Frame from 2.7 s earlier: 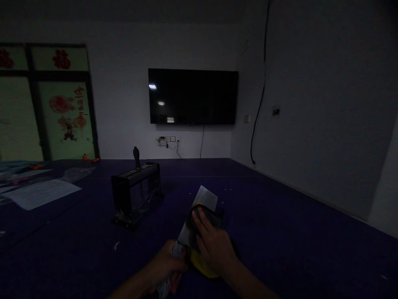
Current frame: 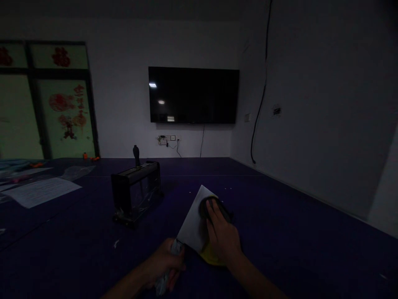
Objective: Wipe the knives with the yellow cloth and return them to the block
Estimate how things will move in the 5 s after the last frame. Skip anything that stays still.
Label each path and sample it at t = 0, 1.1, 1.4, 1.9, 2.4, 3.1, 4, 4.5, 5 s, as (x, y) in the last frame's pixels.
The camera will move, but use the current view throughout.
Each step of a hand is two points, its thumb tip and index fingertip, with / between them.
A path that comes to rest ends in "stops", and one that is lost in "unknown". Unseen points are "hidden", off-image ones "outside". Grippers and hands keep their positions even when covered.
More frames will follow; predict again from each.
steel cleaver with patterned handle: (193, 224) (199, 231) (196, 227) (191, 222) (186, 219) (181, 216) (190, 222) (195, 227) (191, 224)
yellow and grey cloth: (216, 231) (224, 222) (223, 223) (221, 224) (216, 226) (206, 233) (213, 225) (221, 224) (214, 225)
left hand: (188, 269)/(180, 263) (187, 277)/(182, 266) (186, 273)/(182, 262) (184, 266)/(180, 260) (182, 261)/(176, 259) (179, 251)/(176, 249) (184, 265)/(180, 260) (185, 272)/(180, 264) (185, 267)/(179, 262)
right hand: (210, 222)/(206, 201) (214, 215)/(209, 196) (214, 216)/(210, 198) (213, 218)/(209, 199) (209, 226)/(200, 206) (204, 249)/(184, 231) (207, 225)/(198, 205) (213, 216)/(210, 199) (206, 225)/(199, 205)

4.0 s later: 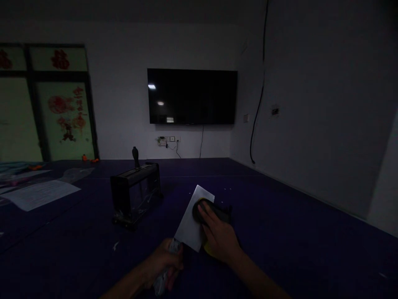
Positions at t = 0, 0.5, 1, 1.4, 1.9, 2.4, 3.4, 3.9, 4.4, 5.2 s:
steel cleaver with patterned handle: (190, 223) (195, 228) (190, 225) (186, 221) (186, 220) (189, 222) (197, 230) (198, 234) (194, 228) (183, 219)
yellow and grey cloth: (213, 226) (220, 225) (213, 226) (207, 229) (201, 237) (201, 235) (218, 223) (222, 221) (218, 223) (212, 225)
left hand: (184, 267)/(179, 262) (185, 274)/(180, 266) (185, 269)/(179, 264) (182, 261)/(180, 258) (181, 261)/(177, 268) (182, 266)/(179, 274) (187, 277)/(181, 269) (186, 280)/(180, 273) (186, 274)/(180, 266) (179, 258)/(177, 255)
right hand: (206, 226)/(197, 206) (213, 217)/(209, 200) (205, 226)/(198, 206) (200, 239)/(188, 218) (196, 260)/(177, 237) (194, 258)/(176, 233) (210, 224)/(200, 203) (214, 219)/(206, 198) (210, 224)/(202, 204) (206, 235)/(192, 213)

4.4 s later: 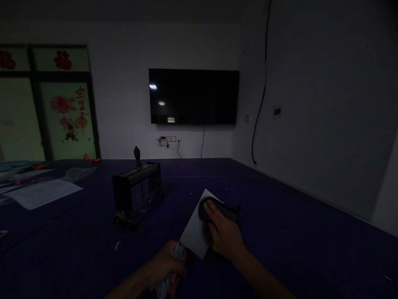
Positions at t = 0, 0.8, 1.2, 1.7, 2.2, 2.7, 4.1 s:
steel cleaver with patterned handle: (196, 228) (185, 219) (178, 211) (175, 216) (195, 218) (199, 212) (187, 213)
yellow and grey cloth: (220, 223) (214, 225) (209, 228) (211, 230) (207, 252) (208, 252) (208, 246)
left hand: (187, 274)/(182, 266) (180, 258)/(179, 255) (179, 248)/(176, 247) (172, 238)/(171, 239) (175, 247)/(177, 246) (193, 264)/(186, 250) (193, 251)/(190, 260)
right hand: (212, 224)/(203, 204) (208, 235)/(193, 213) (207, 246)/(188, 225) (206, 244)/(192, 226) (196, 231)/(193, 239) (206, 217)/(213, 234) (203, 230)/(197, 224)

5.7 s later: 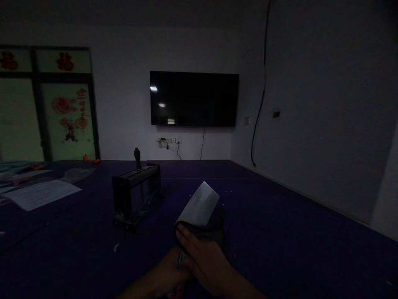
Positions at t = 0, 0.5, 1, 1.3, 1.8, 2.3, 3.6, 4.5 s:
steel cleaver with patterned handle: (195, 218) (196, 218) (198, 219) (198, 219) (199, 221) (199, 220) (199, 220) (201, 223)
yellow and grey cloth: (202, 239) (204, 237) (205, 232) (203, 234) (208, 230) (206, 233) (209, 229) (216, 223)
left hand: (200, 273)/(200, 277) (200, 271)/(197, 284) (201, 273)/(199, 282) (198, 273)/(197, 280) (202, 277)/(194, 283) (203, 275)/(196, 284) (200, 279)/(193, 280) (200, 283)/(190, 282)
right hand: (186, 260)/(174, 233) (187, 257)/(177, 230) (188, 250)/(180, 221) (187, 255)/(177, 227) (192, 242)/(183, 218) (189, 252)/(181, 225) (193, 241)/(185, 217) (201, 225)/(197, 205)

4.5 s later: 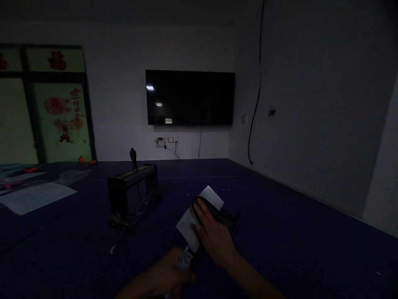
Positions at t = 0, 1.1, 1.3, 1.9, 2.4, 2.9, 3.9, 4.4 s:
left hand: (197, 282)/(187, 282) (196, 283)/(189, 282) (193, 285)/(189, 283) (197, 284)/(187, 283) (196, 284)/(189, 281) (195, 287)/(185, 285) (194, 283)/(179, 285) (194, 286)/(184, 284)
right hand: (198, 225)/(194, 204) (197, 227)/(194, 206) (198, 227)/(193, 206) (208, 227)/(194, 209) (198, 233)/(190, 213) (202, 228)/(196, 207) (200, 227)/(195, 207) (201, 224)/(196, 204)

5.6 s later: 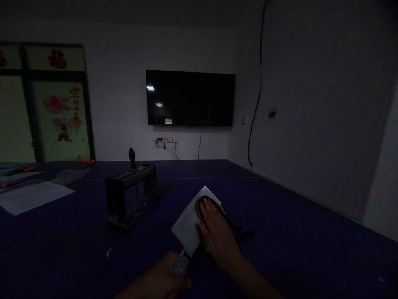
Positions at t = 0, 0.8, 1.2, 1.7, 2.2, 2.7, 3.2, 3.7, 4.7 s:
steel cleaver with patterned handle: (194, 225) (197, 229) (195, 226) (195, 228) (198, 231) (195, 228) (195, 225) (195, 224) (188, 219)
yellow and grey cloth: (215, 223) (220, 221) (213, 223) (220, 222) (221, 219) (217, 223) (208, 226) (201, 233) (196, 236)
left hand: (190, 287)/(181, 287) (189, 293)/(180, 288) (190, 291)/(182, 285) (190, 292)/(179, 288) (188, 298)/(179, 290) (190, 292)/(179, 289) (193, 289)/(183, 283) (192, 282)/(192, 283) (193, 285)/(191, 278)
right hand: (201, 226)/(200, 204) (206, 220)/(207, 199) (199, 229)/(198, 207) (205, 222)/(207, 200) (205, 217)/(206, 196) (201, 224)/(203, 202) (191, 240)/(189, 214) (182, 261)/(176, 229) (183, 261)/(169, 238)

